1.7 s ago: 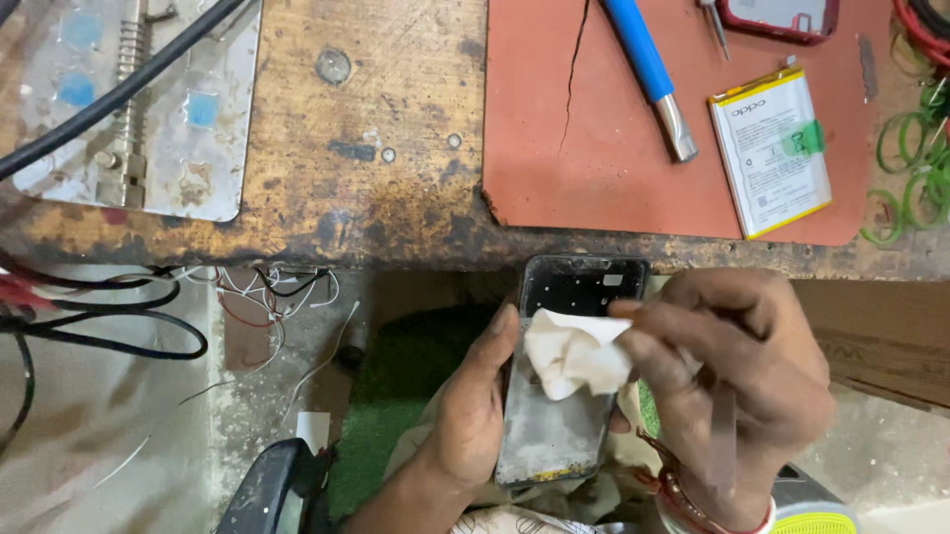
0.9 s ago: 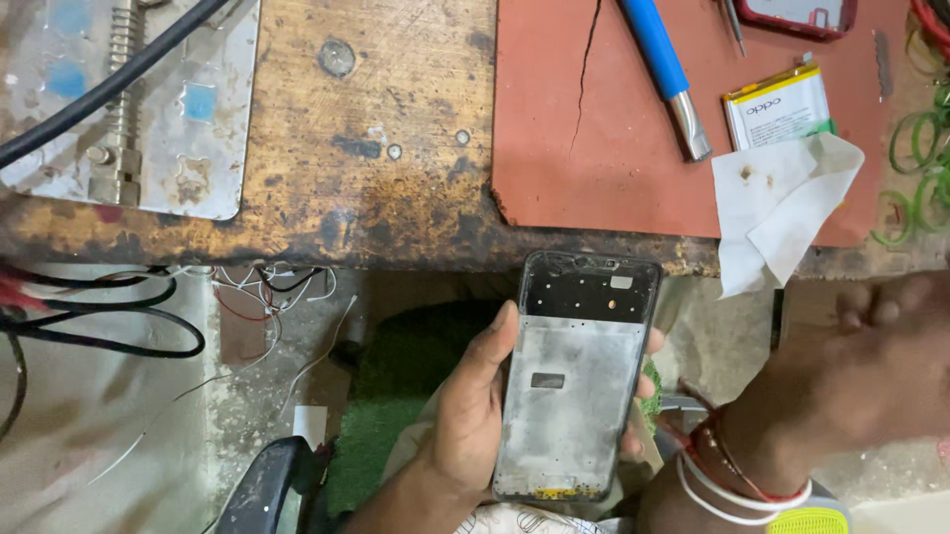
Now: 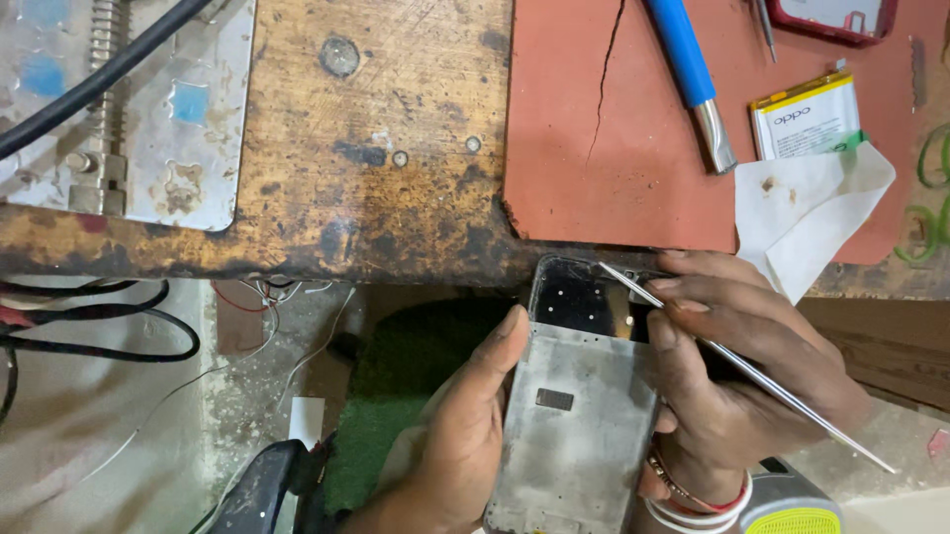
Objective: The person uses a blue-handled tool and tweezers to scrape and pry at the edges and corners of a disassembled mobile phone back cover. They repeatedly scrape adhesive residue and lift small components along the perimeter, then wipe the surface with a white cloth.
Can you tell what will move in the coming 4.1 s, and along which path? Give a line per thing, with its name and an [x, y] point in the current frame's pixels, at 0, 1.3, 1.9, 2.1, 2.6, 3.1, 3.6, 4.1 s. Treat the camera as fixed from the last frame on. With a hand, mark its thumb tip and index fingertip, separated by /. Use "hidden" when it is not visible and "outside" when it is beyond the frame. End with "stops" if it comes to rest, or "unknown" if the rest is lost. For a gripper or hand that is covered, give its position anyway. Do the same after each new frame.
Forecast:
black and silver phone frame: [579, 400] [570, 394] [569, 391] [572, 398] [571, 391] [573, 389] [566, 389] [565, 385]
white cloth: [809, 211] [809, 211] [809, 211] [809, 211] [809, 211] [809, 211] [809, 211] [799, 249]
metal tweezers: [745, 366] [724, 365] [727, 361] [736, 373] [730, 364] [761, 362] [903, 343] outside
left hand: [508, 316]/[629, 335] [508, 301]/[605, 307] [508, 300]/[622, 319] [508, 314]/[598, 304] [514, 309]/[606, 312] [512, 298]/[632, 330] [501, 314]/[620, 335] [501, 309]/[621, 313]
right hand: [659, 300]/[683, 312] [628, 309]/[661, 304] [651, 308]/[676, 313] [654, 310]/[682, 315] [633, 298]/[660, 302] [672, 312]/[701, 318] [854, 352]/[845, 317] [862, 241]/[879, 233]

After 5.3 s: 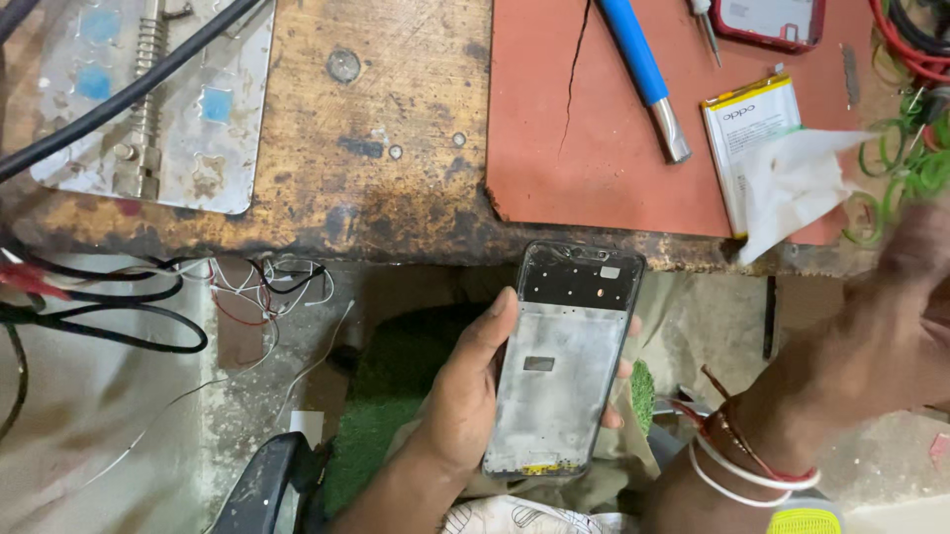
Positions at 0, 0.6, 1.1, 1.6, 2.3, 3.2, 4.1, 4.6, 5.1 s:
black and silver phone frame: [563, 360] [556, 346] [556, 341] [556, 343] [547, 347] [571, 344] [572, 349] [587, 332] [597, 313]
metal tweezers: hidden [703, 315] [722, 314] [723, 287] [694, 279] [789, 307] [778, 309] [786, 292] [780, 325]
left hand: [501, 292]/[608, 298] [501, 282]/[597, 292] [505, 285]/[589, 288] [502, 282]/[582, 280] [499, 281]/[592, 309] [512, 293]/[582, 284] [522, 310]/[571, 294] [557, 313]/[578, 307] [564, 319]/[577, 308]
right hand: [864, 233]/[833, 263] [648, 278]/[679, 264] [673, 284]/[713, 277] [634, 255]/[683, 261] [583, 244]/[632, 237] [697, 258]/[755, 267] [669, 240]/[735, 261] [680, 238]/[747, 256] [665, 261]/[734, 272]

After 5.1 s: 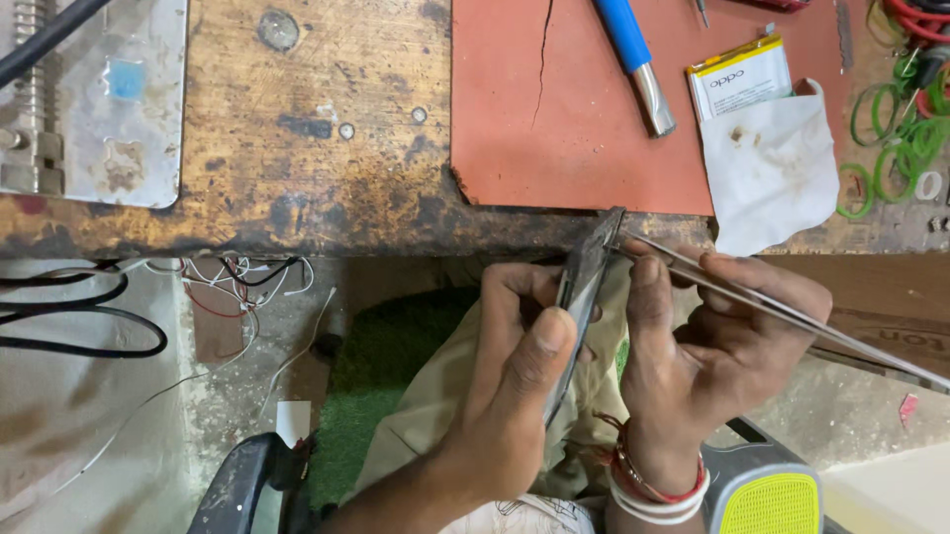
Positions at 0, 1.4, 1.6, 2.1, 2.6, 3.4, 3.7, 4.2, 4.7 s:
black and silver phone frame: [583, 304] [549, 326] [551, 328] [561, 330] [560, 332] [576, 332] [573, 330] [577, 331] [587, 331]
metal tweezers: [784, 311] [660, 327] [657, 331] [681, 335] [731, 327] [811, 264] [828, 232] [830, 242] [828, 277]
left hand: [546, 312]/[562, 298] [477, 287]/[545, 263] [478, 289]/[549, 270] [490, 305]/[535, 258] [493, 300]/[542, 257] [522, 313]/[563, 285] [516, 295]/[565, 270] [517, 296]/[568, 271] [538, 313]/[570, 282]
right hand: [656, 244]/[733, 254] [622, 288]/[645, 280] [617, 288]/[639, 283] [645, 275]/[665, 273] [653, 272]/[675, 267] [702, 222]/[741, 229] [738, 229]/[778, 227] [697, 223]/[750, 224] [681, 253]/[737, 247]

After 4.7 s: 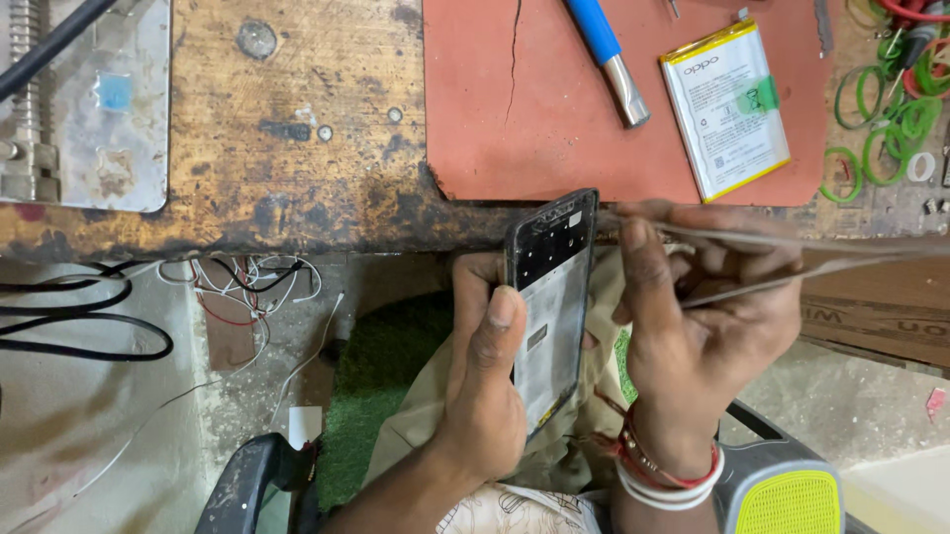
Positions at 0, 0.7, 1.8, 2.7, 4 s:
black and silver phone frame: [552, 314] [554, 309] [553, 315] [557, 315] [534, 348]
metal tweezers: [787, 252] [765, 349] [795, 244] [754, 379] [777, 259]
left hand: [499, 296]/[539, 270] [494, 287]/[540, 261] [492, 289]/[545, 254] [499, 293]/[544, 266] [479, 288]/[519, 258]
right hand: [646, 237]/[699, 228] [628, 315]/[675, 306] [639, 200]/[701, 196] [626, 344]/[670, 333] [679, 193]/[719, 174]

